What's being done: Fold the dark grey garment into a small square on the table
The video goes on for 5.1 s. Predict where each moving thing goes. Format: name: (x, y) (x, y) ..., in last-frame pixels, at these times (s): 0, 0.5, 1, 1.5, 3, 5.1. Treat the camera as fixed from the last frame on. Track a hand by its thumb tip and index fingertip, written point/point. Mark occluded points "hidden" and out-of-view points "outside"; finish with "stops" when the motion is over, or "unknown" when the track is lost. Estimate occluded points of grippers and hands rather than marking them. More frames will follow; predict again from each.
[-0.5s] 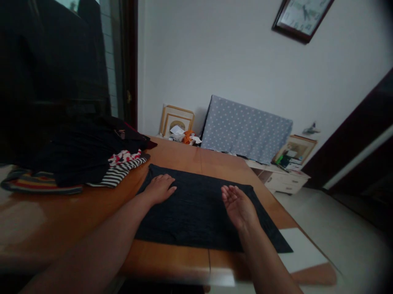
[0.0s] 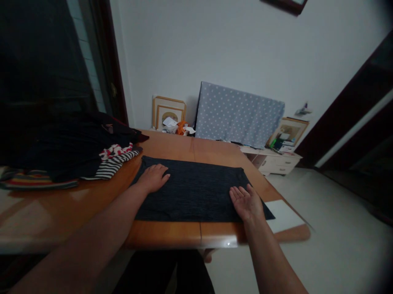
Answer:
dark grey garment: (196, 189) (196, 189) (196, 189) (196, 189) (196, 189) (195, 178)
left hand: (170, 175)/(169, 170) (168, 167)/(166, 169) (152, 172)/(155, 172) (131, 191)/(134, 185) (160, 197)/(157, 198) (240, 168)/(239, 169)
right hand: (247, 185)/(241, 186) (245, 190)/(241, 187) (245, 190)/(242, 187) (244, 191)/(242, 188) (262, 180)/(258, 179) (243, 170)/(244, 165)

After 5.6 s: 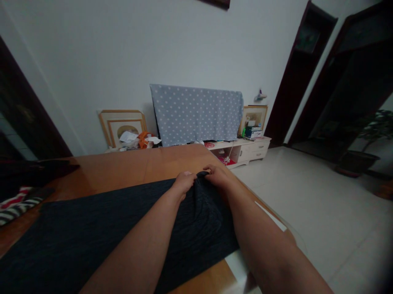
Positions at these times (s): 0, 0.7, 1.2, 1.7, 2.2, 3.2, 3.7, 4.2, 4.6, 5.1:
dark grey garment: (123, 222) (122, 221) (123, 222) (124, 221) (124, 222) (124, 222) (121, 224) (124, 239) stops
left hand: (197, 177)/(195, 181) (197, 177)/(195, 180) (195, 177)/(195, 180) (203, 185)/(204, 187) (203, 187)/(206, 188) (202, 193)/(206, 186) (204, 189)/(206, 186) (199, 176)/(201, 181) (190, 174)/(193, 177) (108, 221)/(116, 213)
right hand: (206, 178)/(203, 171) (204, 174)/(204, 174) (206, 177)/(204, 172) (208, 174)/(207, 172) (206, 168)/(204, 169) (205, 169)/(204, 167) (210, 199)/(208, 200) (194, 221)/(198, 201) (194, 222)/(198, 202) (200, 224)/(201, 204)

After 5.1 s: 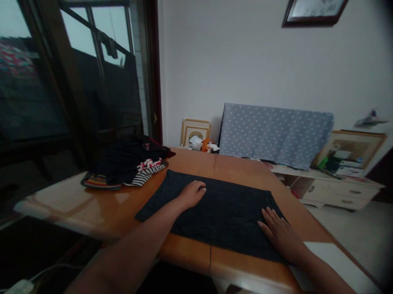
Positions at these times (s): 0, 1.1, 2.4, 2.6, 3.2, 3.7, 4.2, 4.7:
dark grey garment: (216, 210) (216, 210) (216, 210) (216, 210) (216, 210) (216, 210) (211, 207) (210, 204)
left hand: (205, 190)/(207, 187) (165, 210)/(168, 200) (166, 214)/(168, 207) (165, 214)/(167, 208) (164, 215)/(167, 209) (166, 213)/(168, 207) (154, 220)/(161, 210) (150, 219)/(157, 210)
right hand: (262, 226)/(262, 212) (241, 239)/(244, 222) (183, 239)/(182, 237) (184, 242)/(182, 237) (188, 241)/(186, 239) (194, 243)/(192, 242) (270, 263)/(264, 253) (306, 271)/(295, 251)

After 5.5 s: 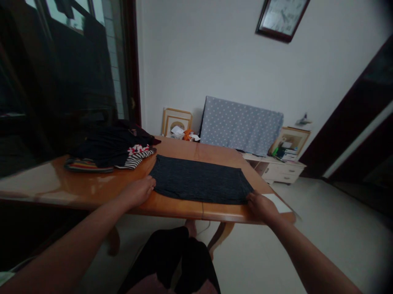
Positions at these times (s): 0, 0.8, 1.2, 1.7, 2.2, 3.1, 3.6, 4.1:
left hand: (153, 188)/(153, 190) (154, 186)/(159, 183) (149, 192)/(152, 193) (151, 182)/(155, 183) (165, 162)/(165, 163) (167, 162)/(164, 164) (167, 163)/(164, 162) (166, 158)/(163, 162)
right hand: (251, 201)/(250, 203) (251, 201)/(245, 194) (257, 209)/(251, 207) (250, 194)/(245, 192) (241, 174)/(238, 175) (242, 181)/(242, 179) (243, 177)/(242, 176) (230, 176)/(228, 172)

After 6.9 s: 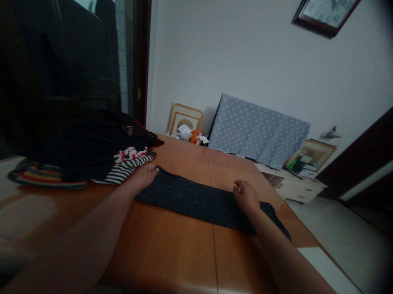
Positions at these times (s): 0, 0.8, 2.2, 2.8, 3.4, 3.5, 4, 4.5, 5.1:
left hand: (162, 171)/(158, 175) (159, 174)/(157, 170) (169, 185)/(170, 177) (170, 185)/(170, 178) (183, 190)/(187, 180) (185, 195)/(187, 184) stops
right hand: (235, 188)/(234, 186) (228, 199)/(226, 195) (231, 197)/(230, 192) (230, 195)/(228, 194) (227, 195)/(228, 194) (227, 194)/(230, 194) (268, 193)/(267, 198) (268, 203)/(270, 207) (269, 197)/(270, 201)

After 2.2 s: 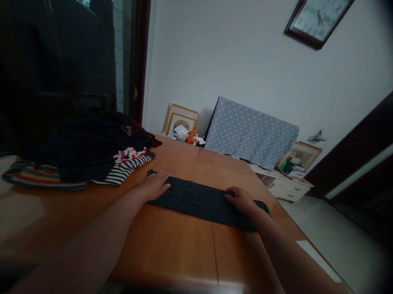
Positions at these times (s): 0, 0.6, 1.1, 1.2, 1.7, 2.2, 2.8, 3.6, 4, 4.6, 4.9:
left hand: (169, 185)/(170, 177) (170, 185)/(170, 178) (184, 190)/(187, 180) (185, 194)/(187, 184) stops
right hand: (228, 196)/(227, 192) (227, 195)/(225, 193) (225, 195)/(225, 193) (224, 193)/(227, 193) (262, 192)/(261, 197) (263, 201)/(264, 205) (263, 196)/(264, 199) (248, 205)/(254, 199) (245, 201)/(252, 196) (232, 205)/(238, 196) (232, 206)/(237, 197)

